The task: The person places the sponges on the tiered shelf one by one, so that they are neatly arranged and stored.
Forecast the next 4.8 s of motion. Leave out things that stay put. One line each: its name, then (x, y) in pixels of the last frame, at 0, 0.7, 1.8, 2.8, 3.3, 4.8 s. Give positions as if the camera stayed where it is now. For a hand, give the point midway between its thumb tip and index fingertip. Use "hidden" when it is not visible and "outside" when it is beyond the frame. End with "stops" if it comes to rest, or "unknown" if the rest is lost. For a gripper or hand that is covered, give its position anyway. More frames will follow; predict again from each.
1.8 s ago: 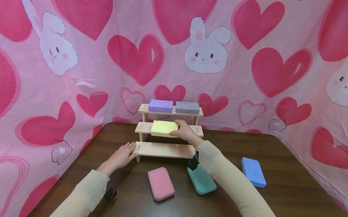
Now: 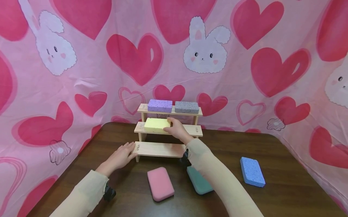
right hand: (164, 123) (170, 123) (189, 135) (215, 141) (228, 142) (251, 156)

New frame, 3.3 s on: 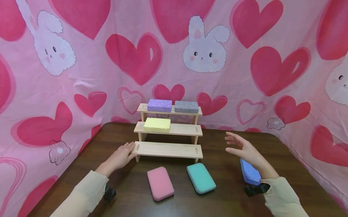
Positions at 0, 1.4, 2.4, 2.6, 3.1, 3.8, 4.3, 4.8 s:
blue sponge: (251, 172) (251, 172) (252, 171) (252, 171) (247, 171) stops
right hand: (228, 142) (251, 155) (248, 162) stops

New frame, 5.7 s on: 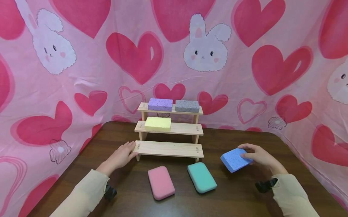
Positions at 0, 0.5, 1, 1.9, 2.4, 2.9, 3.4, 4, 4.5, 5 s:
blue sponge: (236, 160) (225, 149) (216, 141) (201, 131) (193, 129) (190, 127) (188, 126) stops
right hand: (241, 153) (231, 143) (221, 135) (208, 126) (201, 124) (200, 124) (199, 123) (199, 122) (200, 122) (203, 124)

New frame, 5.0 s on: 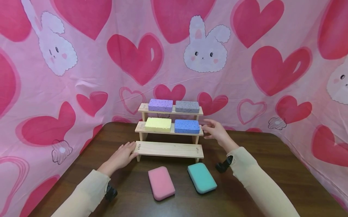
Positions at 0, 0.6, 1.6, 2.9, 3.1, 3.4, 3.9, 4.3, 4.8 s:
teal sponge: (202, 178) (202, 178) (202, 178) (199, 177) (198, 177) (198, 177) (198, 177) (198, 176) (195, 172)
right hand: (203, 124) (206, 136) (205, 162) (200, 177) (199, 177) (199, 178) (200, 179) (200, 178) (198, 174)

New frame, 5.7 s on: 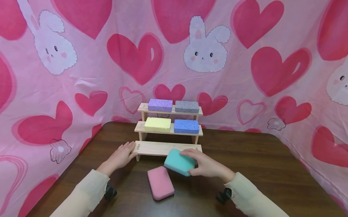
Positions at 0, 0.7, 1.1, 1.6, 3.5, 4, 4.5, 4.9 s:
teal sponge: (180, 162) (166, 154) (162, 151) (157, 148) (155, 146) stops
right hand: (183, 165) (168, 156) (163, 153) (160, 149) (161, 153) (160, 166) (159, 179) (157, 181)

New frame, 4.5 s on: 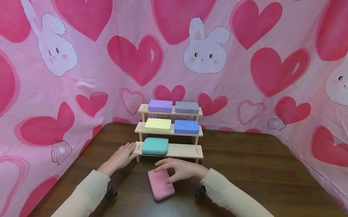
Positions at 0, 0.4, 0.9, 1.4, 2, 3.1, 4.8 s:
pink sponge: (161, 184) (161, 184) (159, 188) (153, 193) (152, 193) (161, 184) (184, 154)
right hand: (159, 179) (157, 181) (160, 184) (158, 188) (158, 189) (167, 181) (189, 156)

